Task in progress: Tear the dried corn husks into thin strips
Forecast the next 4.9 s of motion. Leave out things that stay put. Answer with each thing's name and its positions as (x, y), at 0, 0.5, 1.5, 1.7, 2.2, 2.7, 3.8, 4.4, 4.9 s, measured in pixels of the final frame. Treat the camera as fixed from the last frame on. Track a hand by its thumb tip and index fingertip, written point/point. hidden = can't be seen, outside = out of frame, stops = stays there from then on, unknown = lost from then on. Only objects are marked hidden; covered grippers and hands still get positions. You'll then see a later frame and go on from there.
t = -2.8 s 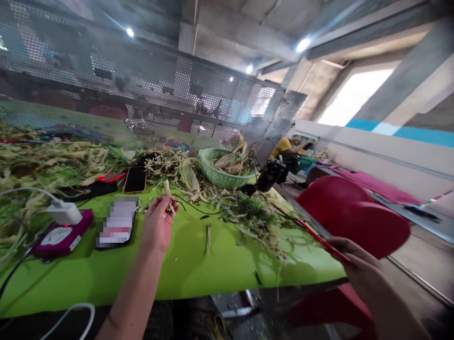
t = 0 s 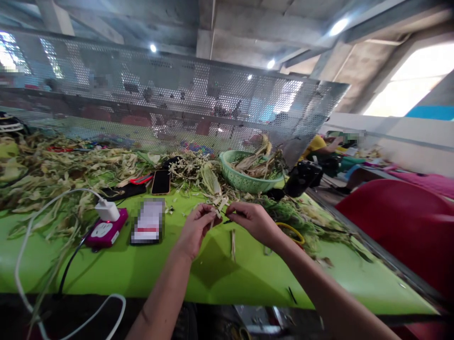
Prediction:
bundle of dried corn husk strips: (214, 216) (219, 223) (227, 226) (216, 217) (215, 216) (213, 222) (214, 215) (218, 218) (232, 222)
thin black cord: (226, 220) (225, 223) (230, 227) (228, 218) hidden hidden (223, 219) (231, 218) (237, 218)
left hand: (217, 212)/(214, 211) (229, 225)/(227, 224) (228, 229)/(226, 222) (221, 215)/(220, 209) (222, 216)/(221, 213) (221, 221)/(224, 218) (223, 215)/(220, 211) (222, 222)/(229, 214) (231, 228)/(236, 212)
right hand: (229, 215)/(226, 218) (230, 220)/(227, 226) (232, 219)/(235, 222) (234, 222)/(239, 231) (215, 234)/(223, 245) (212, 237)/(217, 248) (232, 218)/(234, 231) (228, 216)/(231, 223) (238, 216)/(243, 215)

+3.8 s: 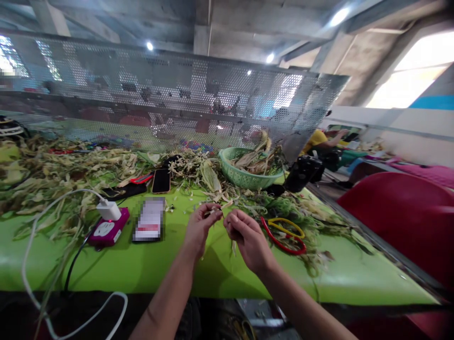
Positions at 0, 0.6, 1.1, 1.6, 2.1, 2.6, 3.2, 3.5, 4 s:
bundle of dried corn husk strips: (214, 212) (218, 214) (232, 218) (218, 224) (217, 229) (210, 235) (210, 237) stops
thin black cord: (222, 215) (230, 215) (236, 214) (230, 218) (223, 222) (218, 218) (216, 224) (223, 230) (215, 221)
left hand: (223, 211)/(220, 207) (222, 218)/(228, 211) (230, 224)/(235, 208) (220, 222)/(226, 223) (223, 221)/(224, 226) (212, 212)/(214, 218) (215, 221)/(215, 220) (217, 222)/(218, 222) (213, 221)/(210, 218)
right hand: (231, 215)/(233, 227) (227, 212)/(231, 219) (237, 212)/(242, 211) (238, 218)/(239, 216) (229, 224)/(227, 220) (222, 219)/(222, 216) (222, 218)/(219, 226) (221, 217)/(216, 214) (219, 221)/(218, 223)

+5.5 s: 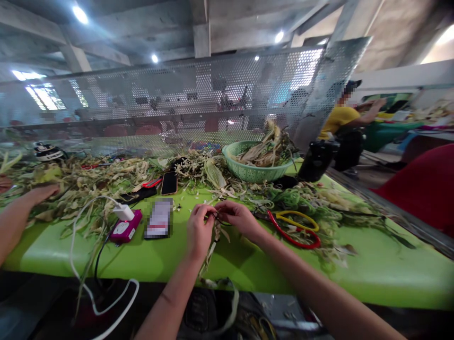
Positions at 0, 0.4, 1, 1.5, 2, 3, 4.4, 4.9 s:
thin black cord: (216, 212) (223, 221) (223, 220) (220, 219) (221, 218) (215, 215) (220, 218) (215, 213)
left hand: (212, 214)/(216, 212) (212, 215)/(214, 213) (214, 216)/(215, 214) (213, 216)/(214, 214) (211, 217)/(209, 220) (206, 208)/(203, 215) (216, 218)/(217, 217) (213, 215)/(212, 212)
right hand: (217, 216)/(214, 210) (220, 212)/(221, 210) (221, 213)/(221, 212) (218, 213)/(219, 211) (225, 208)/(231, 210) (220, 207)/(227, 210) (217, 210)/(220, 212) (217, 214)/(215, 211)

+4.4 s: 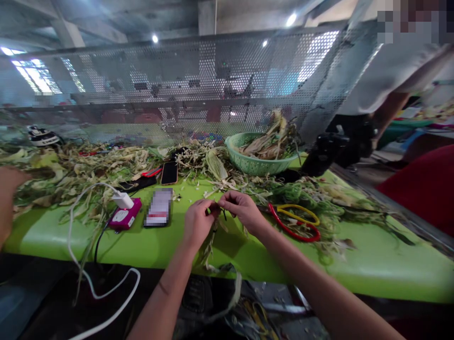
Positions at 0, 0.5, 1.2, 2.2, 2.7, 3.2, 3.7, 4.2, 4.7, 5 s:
bundle of dried corn husk strips: (215, 222) (218, 219) (217, 221) (216, 223) (213, 222) (227, 223) (218, 224) (220, 223) (221, 224) (217, 223)

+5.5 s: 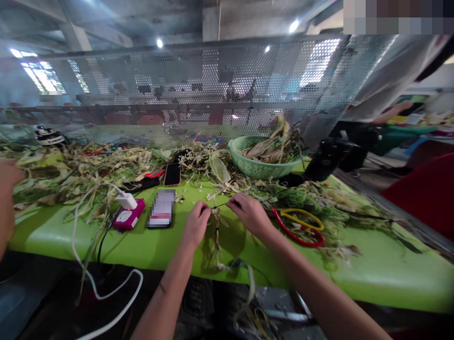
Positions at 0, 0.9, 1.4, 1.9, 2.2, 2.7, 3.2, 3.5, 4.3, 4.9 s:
red and yellow scissors: (295, 225) (295, 225) (295, 225) (295, 225) (295, 225) (295, 225) (295, 225) (289, 224) (313, 229) (275, 228)
bundle of dried corn husk strips: (216, 224) (219, 224) (217, 224) (215, 217) (218, 215) (212, 214) (205, 213) stops
thin black cord: (219, 206) (222, 210) (217, 211) (225, 214) (227, 217) (229, 213) (233, 212) (231, 212) (226, 212) (223, 211)
left hand: (211, 208)/(210, 214) (214, 206)/(213, 211) (213, 206)/(213, 211) (223, 211)/(219, 208) (223, 214)/(223, 212) (221, 209)/(220, 209) (209, 203)/(207, 206) (211, 204)/(211, 207) (208, 204)/(210, 205) (209, 204)/(211, 203)
right hand: (228, 203)/(230, 208) (231, 197)/(235, 202) (221, 211)/(220, 208) (222, 207)/(224, 206) (224, 205)/(227, 210) (230, 200)/(230, 201) (303, 195)/(302, 193) (306, 231)/(290, 216) (302, 230)/(290, 216) unknown

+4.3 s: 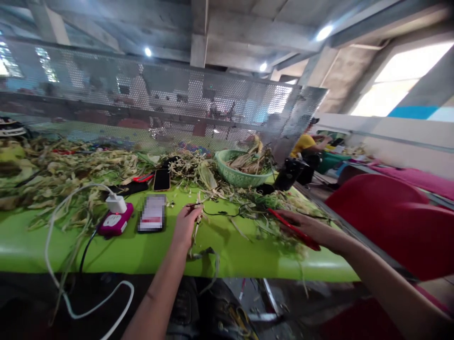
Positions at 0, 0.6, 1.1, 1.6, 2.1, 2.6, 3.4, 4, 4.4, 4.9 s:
red and yellow scissors: (285, 223) (259, 223) (237, 223) (238, 224) (238, 226) (236, 226) (235, 225) (235, 227) (241, 222) (230, 222)
thin black cord: (218, 213) (215, 213) (210, 213) (211, 213) (210, 213) (204, 205) (203, 205) (203, 207) (201, 207) (199, 207)

